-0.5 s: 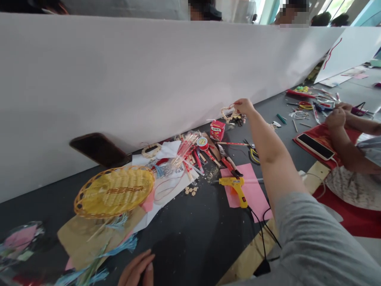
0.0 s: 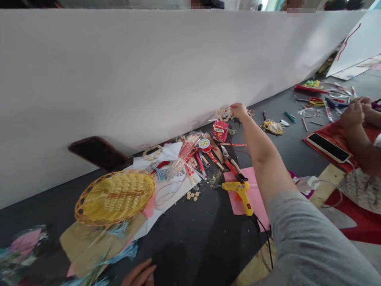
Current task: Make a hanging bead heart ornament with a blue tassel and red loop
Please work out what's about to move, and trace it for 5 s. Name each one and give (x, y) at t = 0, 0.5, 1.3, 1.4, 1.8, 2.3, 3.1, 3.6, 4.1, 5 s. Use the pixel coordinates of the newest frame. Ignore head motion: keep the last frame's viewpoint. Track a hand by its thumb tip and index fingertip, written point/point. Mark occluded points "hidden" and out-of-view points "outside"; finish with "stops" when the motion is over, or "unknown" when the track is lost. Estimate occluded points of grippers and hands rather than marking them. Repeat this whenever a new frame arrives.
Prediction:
bead heart with blue tassel and red loop: (152, 152) (152, 152) (152, 152) (154, 151) (154, 151) (149, 148) (153, 143) (153, 143) (140, 121) (156, 193)

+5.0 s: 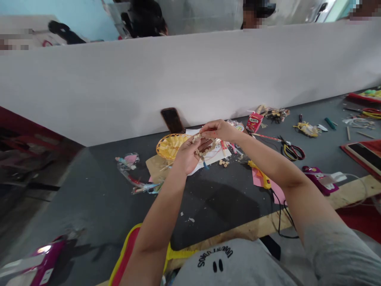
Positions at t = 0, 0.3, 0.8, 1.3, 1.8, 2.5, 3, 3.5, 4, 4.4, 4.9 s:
bead heart with blue tassel and red loop: (205, 145) (205, 137) (204, 130) (199, 123) (198, 113) (193, 121) (193, 124) (190, 123) (188, 128) stops
left hand: (203, 137)/(204, 135) (200, 135)/(202, 130) (196, 130)/(200, 119) (203, 110)/(201, 107) (200, 88)/(196, 96) (192, 93)/(189, 102) (193, 98)/(191, 106) (189, 97)/(187, 106) (187, 97)/(185, 105) (184, 94)/(182, 102) (184, 95)/(182, 103)
right hand: (201, 135)/(200, 135) (198, 124)/(201, 123) (192, 102)/(199, 103) (190, 101)/(193, 98) (214, 113)/(214, 106) (197, 130)/(199, 127) (199, 134)/(197, 131) (194, 139)/(192, 134) (190, 143)/(192, 144) stops

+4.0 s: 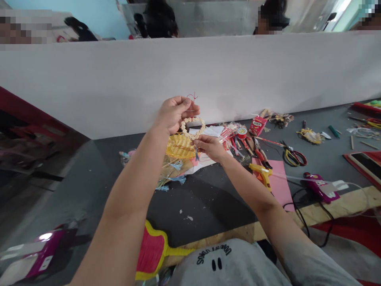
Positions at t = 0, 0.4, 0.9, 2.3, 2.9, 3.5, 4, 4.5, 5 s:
bead heart with blue tassel and red loop: (193, 127) (192, 131) (192, 129) (198, 120) (196, 112) (197, 120) (200, 118) (198, 125) (199, 124)
left hand: (194, 97)/(192, 105) (192, 94)/(189, 102) (191, 95)/(189, 103) (196, 84)/(193, 93) (196, 85)/(195, 91) (199, 101)/(196, 105) (201, 90)/(200, 96) (202, 113)/(201, 115) (199, 112)/(199, 114)
right hand: (194, 142)/(195, 143) (193, 144)/(194, 147) (192, 144)/(194, 146) (199, 134)/(202, 131) (199, 200)/(196, 188) (197, 206)/(192, 193) stops

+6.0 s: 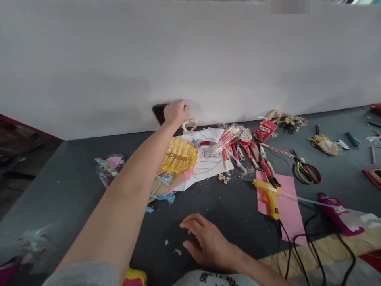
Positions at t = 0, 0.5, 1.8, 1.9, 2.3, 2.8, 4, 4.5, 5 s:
bead heart with blue tassel and red loop: (189, 126) (190, 125) (196, 119) (195, 123) (193, 148) (197, 159) (195, 169) (191, 160) (191, 158)
left hand: (186, 106)/(185, 107) (185, 109)/(184, 111) (169, 104)/(178, 108) (169, 109)/(176, 114) (164, 133)/(169, 141) (167, 158)/(168, 163) (190, 170)/(191, 160) (179, 159)/(182, 151) (189, 144)/(184, 145)
right hand: (186, 246)/(179, 226) (185, 248)/(178, 230) (211, 194)/(210, 178) (216, 168)/(220, 154) (207, 158)/(206, 153) (208, 155)/(208, 155) (204, 161)/(203, 160) (201, 170)/(204, 162) (195, 177)/(199, 165)

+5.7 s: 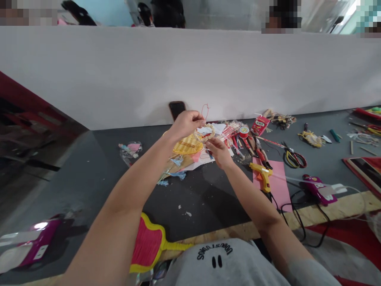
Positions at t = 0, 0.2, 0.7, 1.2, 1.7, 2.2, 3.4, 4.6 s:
bead heart with blue tassel and red loop: (205, 133) (207, 133) (206, 133) (208, 132) (209, 133) (209, 132) (205, 112) (202, 118)
left hand: (206, 123)/(204, 124) (207, 123)/(206, 125) (208, 123)/(206, 125) (215, 120)/(211, 122) (215, 120)/(213, 122) (215, 119)/(213, 121) (209, 93)/(206, 97) (204, 110)/(204, 112)
right hand: (206, 142)/(207, 141) (203, 145)/(207, 145) (204, 142)/(207, 145) (207, 142)/(209, 143) (207, 142)/(210, 142) (208, 141)/(210, 141) (208, 163)/(208, 161) (199, 188)/(194, 185)

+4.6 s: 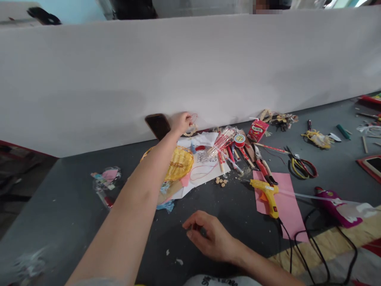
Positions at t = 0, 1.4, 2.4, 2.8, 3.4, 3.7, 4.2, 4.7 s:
loose blue tassel: (167, 207) (167, 207) (167, 207) (167, 207) (167, 207) (167, 207) (192, 222) (224, 235)
left hand: (191, 119)/(192, 122) (173, 137)/(169, 127) outside outside (139, 272)/(137, 242) (157, 218)/(161, 205) (178, 230)/(181, 229) (172, 233)/(177, 222)
right hand: (189, 235)/(182, 231) (186, 239)/(180, 235) (246, 283)/outside (235, 277)/(229, 268) (206, 257)/(196, 241) (230, 258)/(220, 245) (216, 265)/(209, 234) (228, 242)/(225, 239)

